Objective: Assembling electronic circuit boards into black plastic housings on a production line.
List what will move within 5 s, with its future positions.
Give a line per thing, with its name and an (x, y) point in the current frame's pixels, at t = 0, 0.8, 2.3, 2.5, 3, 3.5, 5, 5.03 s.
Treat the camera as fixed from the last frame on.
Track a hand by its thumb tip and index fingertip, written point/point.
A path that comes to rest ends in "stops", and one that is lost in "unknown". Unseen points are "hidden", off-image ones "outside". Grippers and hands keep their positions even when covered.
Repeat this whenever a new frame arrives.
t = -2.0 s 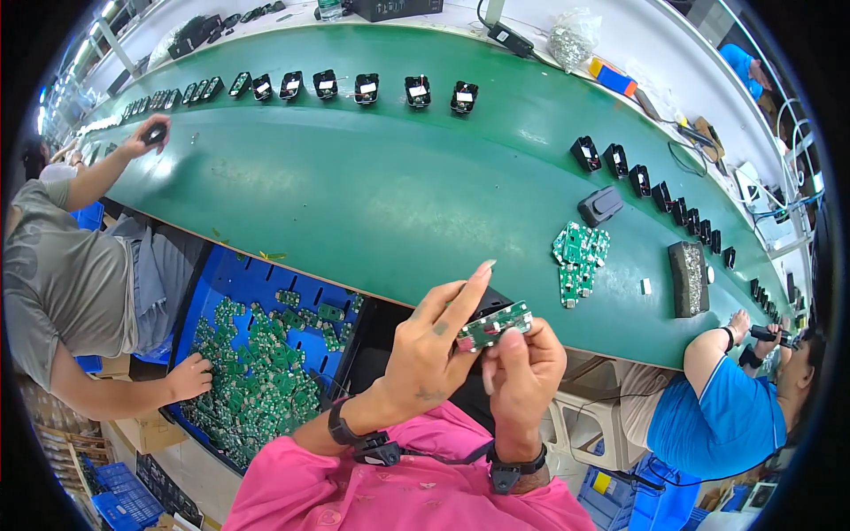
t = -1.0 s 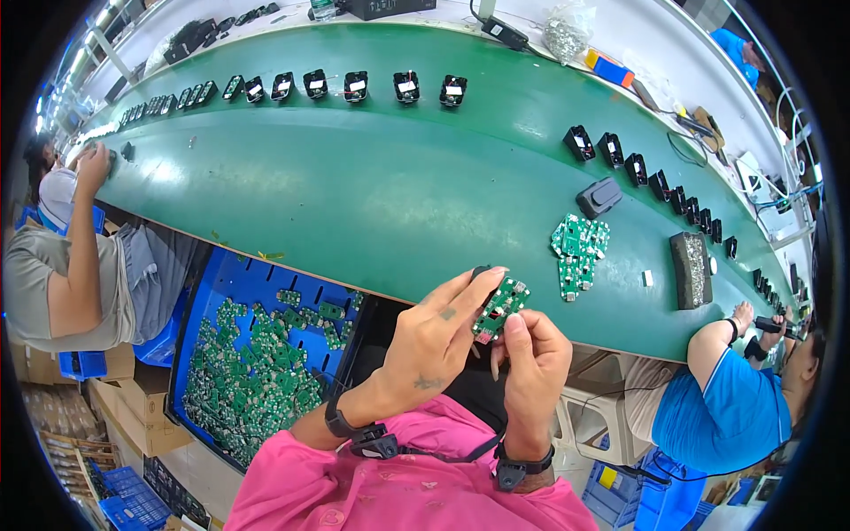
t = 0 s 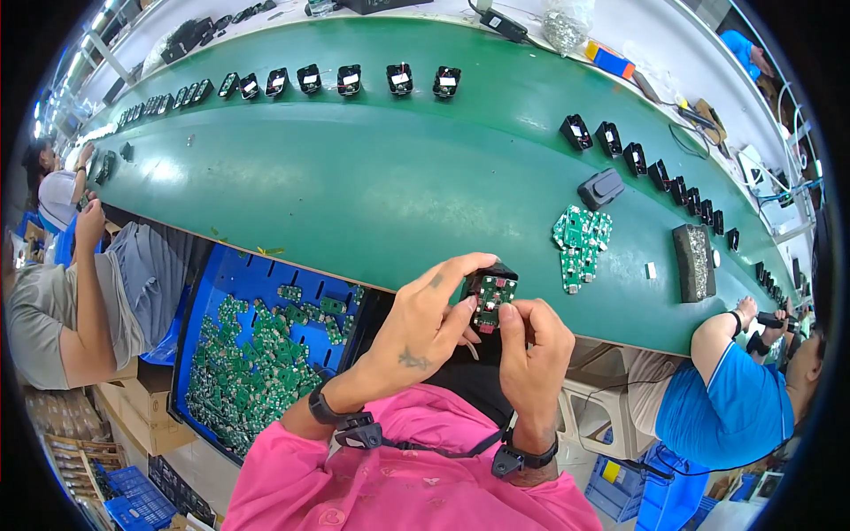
black plastic housing: (491, 288) (495, 293) (480, 214) (494, 191) (481, 124) (477, 85) (466, 87) (466, 87)
green circuit board: (493, 299) (494, 294) (484, 205) (492, 190) (481, 122) (477, 84) (466, 86) (466, 86)
black plastic housing: (400, 78) (400, 78) (400, 78) (400, 78) (400, 78) (391, 76) (488, 228) (488, 228)
left hand: (469, 303)/(486, 260) (466, 300)/(477, 263) (469, 207)/(478, 211) (480, 205)/(489, 183) (475, 154)/(472, 123) (395, 101)/(375, 53) (438, 278)/(435, 263) (437, 279)/(435, 264)
right hand: (508, 304)/(508, 315) (500, 295)/(505, 265) (499, 207)/(485, 224) (501, 199)/(488, 193) (493, 144)/(489, 142) (478, 101)/(493, 109) (521, 206)/(520, 219) (519, 209)/(518, 221)

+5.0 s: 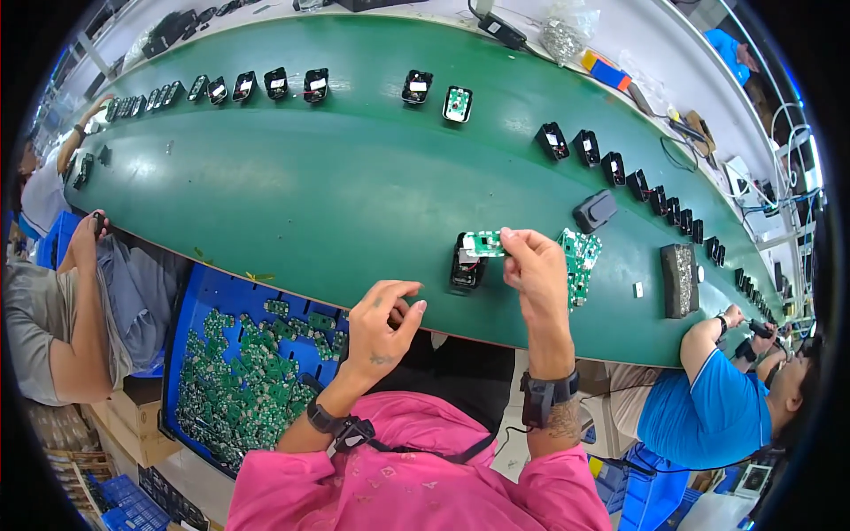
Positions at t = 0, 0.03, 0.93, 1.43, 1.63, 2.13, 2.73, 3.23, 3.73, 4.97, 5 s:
black plastic housing: (466, 264) (466, 264) (466, 264) (466, 264) (466, 264) (466, 264) (466, 264) (485, 268) (496, 280) (540, 317) (540, 318)
green circuit board: (485, 244) (481, 245) (482, 258) (485, 260) (486, 263) (489, 254) (479, 258) (478, 267) (490, 288) (524, 325) (524, 326)
left hand: (418, 303)/(416, 288) (418, 303)/(415, 288) (419, 303)/(417, 288) (420, 303)/(418, 289) (420, 303)/(418, 290) (421, 303)/(419, 290) (446, 279)/(436, 241) (473, 277)/(477, 235) (483, 295)/(480, 243) (493, 334)/(528, 298) (493, 333)/(529, 297)
right hand: (505, 228)/(503, 241) (502, 231)/(500, 243) (501, 250)/(503, 264) (503, 251)/(506, 264) (505, 256)/(506, 266) (511, 248)/(510, 258) (492, 260)/(497, 262) (493, 270)/(501, 262) (496, 308)/(502, 302) (528, 345)/(529, 341) (528, 345)/(528, 341)

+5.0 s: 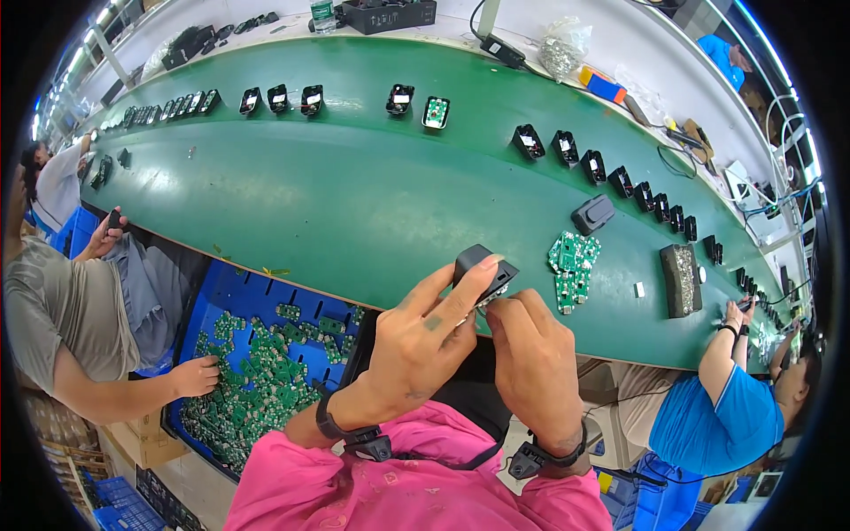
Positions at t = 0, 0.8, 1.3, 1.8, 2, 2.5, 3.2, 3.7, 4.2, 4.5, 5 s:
black plastic housing: (483, 272) (484, 281) (487, 283) (493, 285) (491, 284) (475, 293) (503, 324) (523, 321) (531, 321) (532, 323) (521, 321)
green circuit board: (489, 301) (474, 314) (483, 316) (479, 321) (481, 321) (481, 314) (516, 336) (528, 357) (530, 342) (533, 339) (523, 326)
left hand: (459, 309)/(485, 266) (464, 317)/(490, 259) (465, 322)/(497, 263) (469, 324)/(500, 260) (471, 327)/(500, 264) (470, 320)/(466, 262) (498, 344)/(503, 292) (508, 347)/(524, 301) (497, 337)/(526, 297) (499, 339)/(526, 294) (505, 322)/(511, 291)
right hand: (494, 322)/(493, 316) (496, 325)/(496, 317) (500, 328)/(501, 323) (502, 328)/(505, 323) (500, 325)/(502, 323) (510, 310)/(515, 309) (528, 319)/(519, 325) (532, 347)/(530, 363) (527, 330)/(525, 335) (530, 326)/(529, 332) (523, 313)/(529, 304)

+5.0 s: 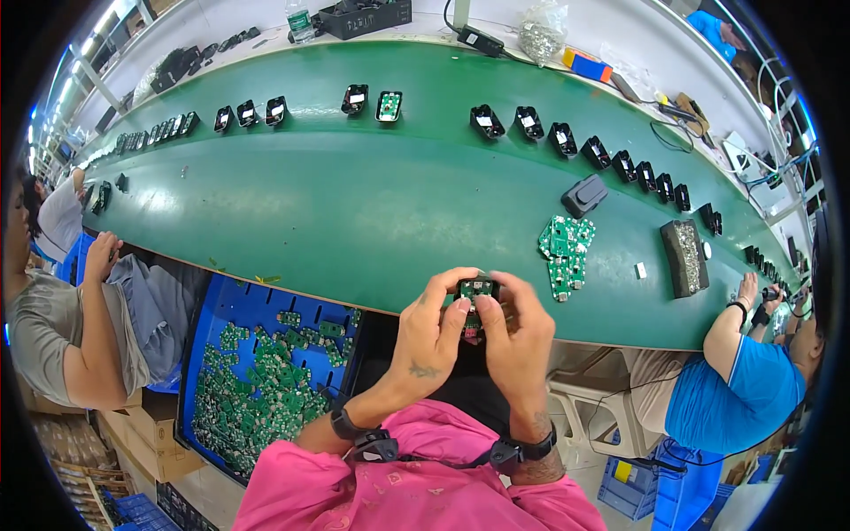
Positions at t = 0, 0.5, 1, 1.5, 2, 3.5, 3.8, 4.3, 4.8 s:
black plastic housing: (477, 300) (479, 285) (463, 251) (352, 140) (299, 95) stops
green circuit board: (475, 304) (478, 285) (463, 247) (352, 140) (299, 94) stops
green circuit board: hidden hidden hidden hidden hidden (471, 299) (438, 304) (443, 270) (453, 262)
left hand: (466, 303)/(471, 272) (464, 275)/(470, 254) (451, 235)/(461, 233) (365, 172)/(355, 127) (288, 110)/(269, 88) (450, 304)/(462, 299) (415, 302)/(427, 311) (394, 305)/(405, 299) (403, 305)/(413, 297)
right hand: (486, 294)/(495, 285) (485, 279)/(489, 261) (482, 235)/(468, 256) (441, 263)/(455, 238) (432, 268)/(440, 253) (476, 307)/(464, 294) (462, 308)/(464, 292) (462, 272)/(467, 275) (470, 264)/(476, 268)

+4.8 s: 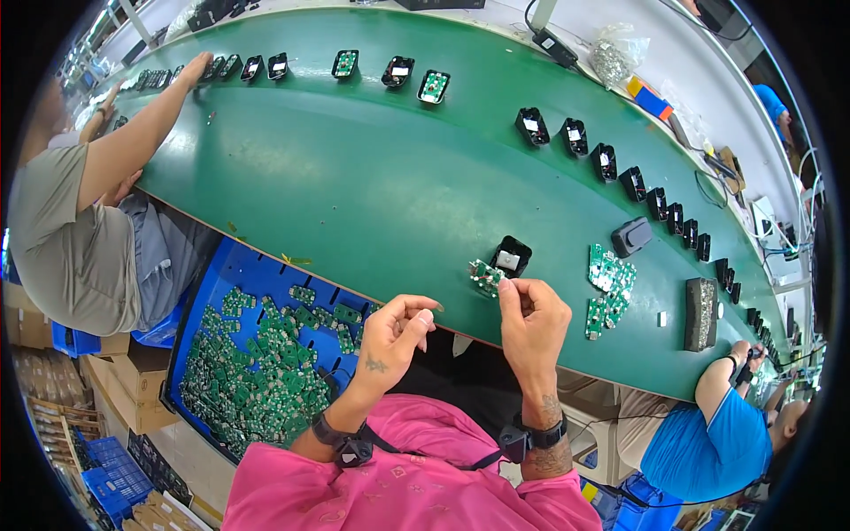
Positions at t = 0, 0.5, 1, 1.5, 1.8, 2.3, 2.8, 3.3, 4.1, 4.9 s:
black plastic housing: (510, 259) (524, 266) (537, 268) (537, 278) (543, 295) (568, 306) (582, 316) (589, 322) (535, 313) (590, 339)
green circuit board: (486, 276) (518, 268) (533, 276) (536, 288) (539, 306) (576, 338) (589, 350) (597, 355) (540, 329) (581, 370)
left hand: (426, 313)/(437, 305) (491, 274)/(503, 238) (510, 286)/(522, 243) (508, 291)/(524, 250) (530, 308)/(536, 265) (520, 323)/(527, 267) (526, 329)/(539, 279) (528, 332)/(551, 281) (505, 321)/(500, 258) (529, 333)/(552, 288)
right hand: (504, 282)/(508, 287) (529, 266)/(532, 276) (539, 270)/(531, 287) (517, 286)/(530, 272) (536, 305)/(543, 302) (534, 331)/(543, 328) (545, 334)/(550, 335) (550, 338)/(553, 337) (550, 309)/(551, 310) (556, 343)/(541, 350)

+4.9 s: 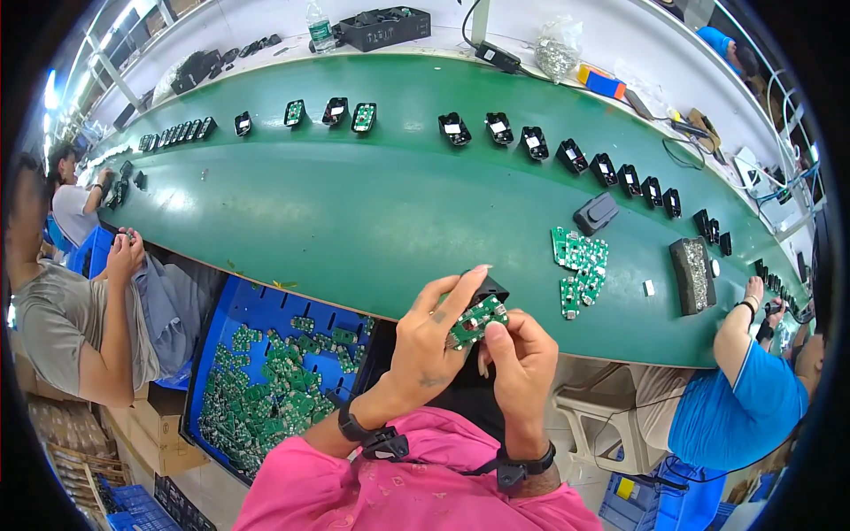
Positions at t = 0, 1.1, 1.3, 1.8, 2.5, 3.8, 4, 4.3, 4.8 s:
black plastic housing: (486, 295) (500, 307) (493, 307) (481, 292) (404, 150) (396, 120) stops
green circuit board: (477, 321) (498, 315) (489, 312) (480, 293) (404, 149) (396, 119) stops
green circuit board: hidden hidden hidden hidden hidden (584, 248) (493, 317) (473, 302) (493, 278)
left hand: (473, 316)/(478, 269) (480, 326)/(494, 283) (476, 315)/(483, 280) (467, 291)/(474, 264) (399, 152)/(401, 140) (463, 296)/(446, 248) (468, 313)/(470, 291) (453, 298)/(458, 289) (443, 299)/(450, 293)
right hand: (497, 318)/(487, 329) (506, 307)/(510, 317) (500, 305)/(508, 299) (492, 287)/(496, 267) (476, 308)/(483, 300) (575, 261)/(585, 248) (495, 319)/(501, 300) (490, 304)/(493, 313) (510, 275)/(512, 293)

